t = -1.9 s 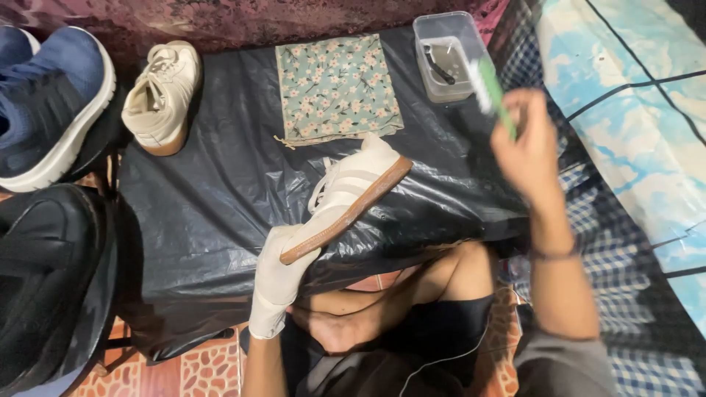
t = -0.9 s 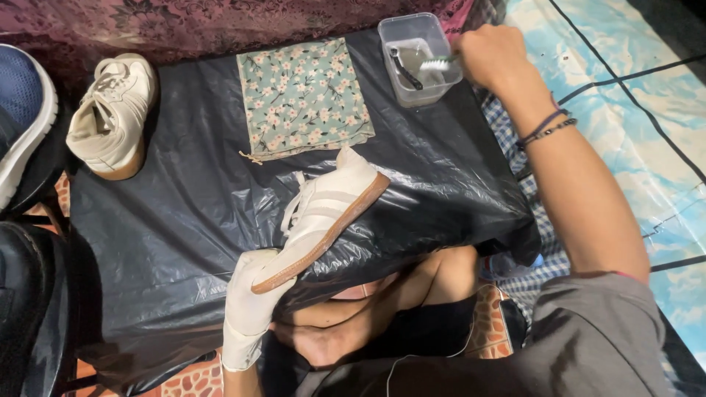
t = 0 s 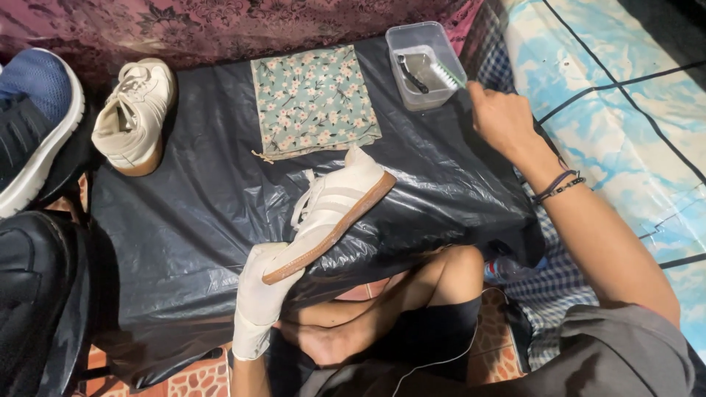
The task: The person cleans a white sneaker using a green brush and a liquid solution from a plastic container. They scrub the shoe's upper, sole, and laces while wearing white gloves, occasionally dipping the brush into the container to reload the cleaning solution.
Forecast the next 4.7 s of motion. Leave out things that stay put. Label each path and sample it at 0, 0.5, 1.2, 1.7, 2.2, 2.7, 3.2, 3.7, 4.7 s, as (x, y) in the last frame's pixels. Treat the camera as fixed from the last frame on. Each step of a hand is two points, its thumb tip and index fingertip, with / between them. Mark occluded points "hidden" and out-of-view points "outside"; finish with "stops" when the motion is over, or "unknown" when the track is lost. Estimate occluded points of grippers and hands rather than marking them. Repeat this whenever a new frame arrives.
white sneaker with gum sole: (334, 211) (335, 213) (335, 212) (335, 212) (332, 211) (307, 214) (308, 216) (305, 220) (304, 227)
green scrub brush: (453, 79) (466, 66) (471, 61) (461, 84) (445, 116) (348, 273) (335, 307) (339, 297) (343, 246)
left hand: (303, 273)/(295, 253) (305, 275)/(297, 255) (304, 275)/(296, 256) (304, 274)/(298, 254) (309, 267)/(288, 252) (313, 272)/(308, 260) (326, 279)/(320, 267) (323, 284)/(312, 267) (316, 289)/(307, 280)
right hand: (479, 111)/(477, 86) (489, 91)/(489, 85) (488, 88)/(487, 69) (485, 99)/(476, 89) (468, 147)/(457, 123) (374, 301)/(370, 282) (352, 330)/(344, 312) (359, 317)/(350, 300) (369, 264)/(355, 247)

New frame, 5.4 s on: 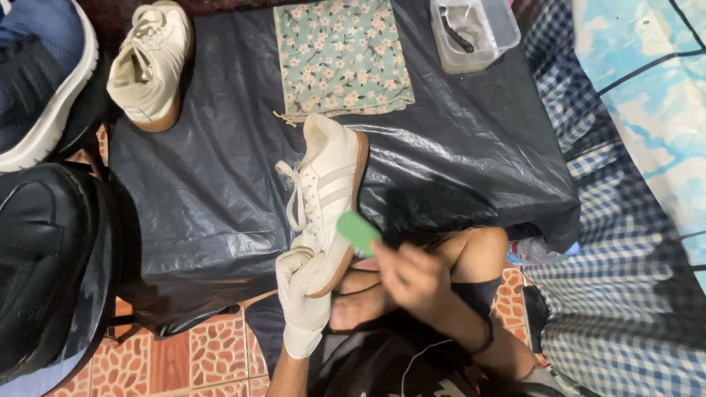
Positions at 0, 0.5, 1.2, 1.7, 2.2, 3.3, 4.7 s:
green scrub brush: (363, 237) (358, 261) (346, 278) (327, 292) (356, 259) (370, 194) (390, 166)
left hand: (335, 270)/(325, 254) (334, 268)/(320, 252) (330, 268)/(317, 252) (325, 270)/(314, 253) (333, 267)/(317, 252) (325, 267)/(311, 252) (320, 256)/(295, 244)
right hand: (387, 257)/(376, 241) (380, 271)/(370, 258) (364, 303)/(359, 279) (352, 313)/(340, 295) (382, 274)/(377, 277) (387, 222)/(380, 199) (402, 192)/(395, 175)

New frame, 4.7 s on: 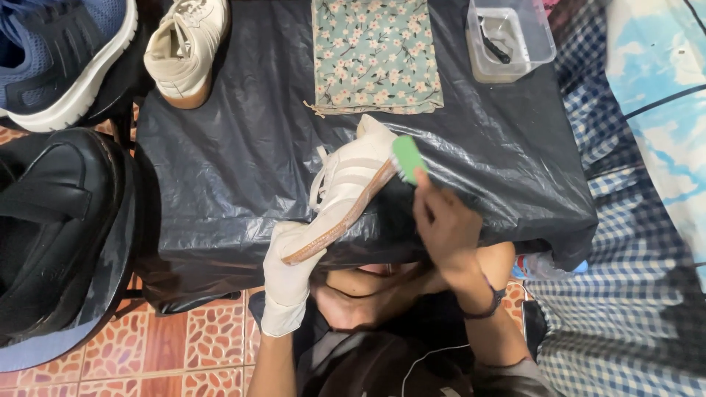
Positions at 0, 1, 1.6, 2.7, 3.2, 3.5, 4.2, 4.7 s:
white sneaker with gum sole: (349, 189) (351, 188) (357, 183) (360, 190) (356, 199) (364, 203) (381, 197) (373, 199)
green scrub brush: (410, 164) (412, 177) (337, 264) (322, 292) (388, 252) (339, 308) (367, 303) (358, 301)
left hand: (333, 247)/(309, 233) (326, 250)/(313, 233) (325, 257)/(321, 233) (344, 250)/(341, 243) (356, 260)/(350, 244) (363, 263)/(359, 246) (394, 275)/(387, 238) (372, 268)/(369, 235)
right hand: (420, 191)/(415, 173) (425, 210)/(423, 186) (365, 287)/(350, 264) (342, 301)/(335, 290) (399, 281)/(399, 257) (363, 321)/(354, 307) (386, 313)/(381, 311) (372, 313)/(371, 308)

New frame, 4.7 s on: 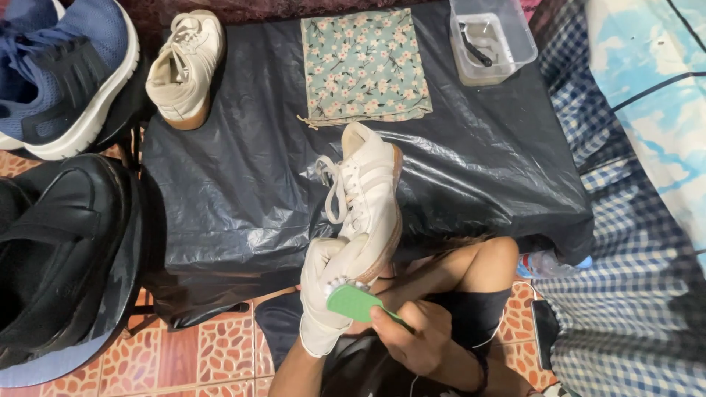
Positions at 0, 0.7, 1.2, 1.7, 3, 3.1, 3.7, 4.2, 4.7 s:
green scrub brush: (360, 304) (346, 307) (361, 292) (396, 235) (381, 267) (386, 262) (354, 304) (356, 302) (377, 270)
left hand: (372, 271)/(366, 239) (363, 268)/(347, 238) (353, 268)/(343, 240) (359, 272)/(345, 251) (359, 274)/(346, 260) (361, 276)/(347, 259) (363, 281)/(346, 250) (350, 270)/(343, 249) (350, 271)/(334, 247)
right hand: (374, 315)/(372, 310) (356, 316)/(359, 310) (379, 307)/(375, 299) (412, 262)/(409, 239) (408, 297)/(399, 274) (409, 291)/(403, 268) (380, 323)/(371, 309) (380, 318)/(374, 305) (396, 296)/(391, 273)

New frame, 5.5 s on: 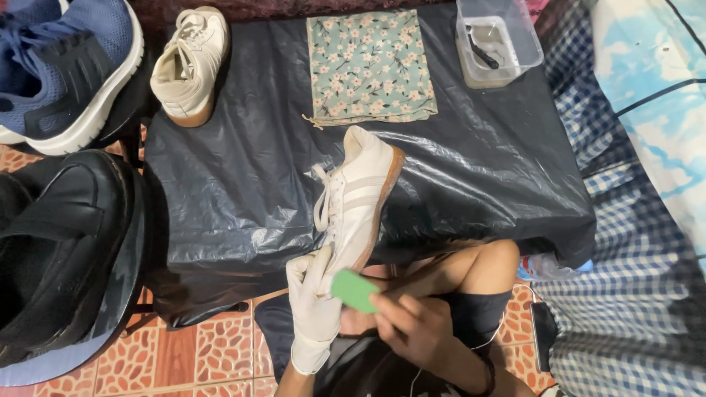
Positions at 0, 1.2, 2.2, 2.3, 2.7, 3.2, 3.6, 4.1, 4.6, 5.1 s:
green scrub brush: (360, 293) (405, 192) (346, 276) (365, 242) (328, 297) (377, 236) (348, 295) (360, 296) (396, 258) (392, 256)
left hand: (346, 278)/(329, 248) (347, 277)/(325, 247) (331, 277)/(314, 241) (339, 275)/(313, 243) (328, 269)/(314, 241) (347, 276)/(325, 246) (338, 283)/(333, 249) (338, 276)/(335, 262) (350, 283)/(345, 255) (358, 285)/(347, 254)
right hand: (381, 311)/(375, 295) (418, 220)/(419, 197) (358, 288)/(368, 285) (384, 263)/(389, 268) (353, 316)/(346, 296) (394, 262)/(394, 240) (376, 317)/(377, 322) (388, 318)/(377, 300) (416, 287)/(414, 261) (414, 282)/(409, 258)

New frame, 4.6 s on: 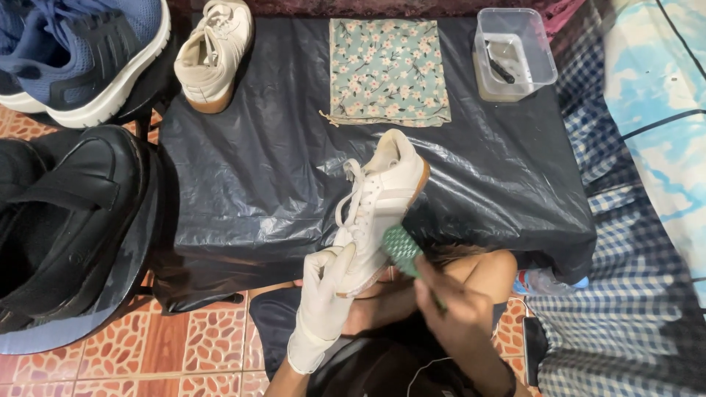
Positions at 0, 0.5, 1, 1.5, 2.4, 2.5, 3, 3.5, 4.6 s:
green scrub brush: (405, 255) (401, 253) (375, 275) (363, 286) (398, 250) (399, 250) (388, 252) (362, 280) (400, 228)
left hand: (356, 277)/(354, 248) (364, 280)/(356, 247) (349, 258)/(343, 262) (346, 259)/(345, 261) (358, 270)/(354, 243) (359, 271)/(355, 243) (353, 258)/(353, 250) (351, 270)/(343, 234) (354, 263)/(347, 239)
right hand: (422, 284)/(423, 258) (420, 280)/(417, 256) (398, 303)/(396, 280) (384, 309)/(386, 297) (409, 274)/(418, 251) (414, 272)/(415, 256) (398, 264)/(398, 254) (372, 300)/(373, 272) (407, 250)/(412, 223)

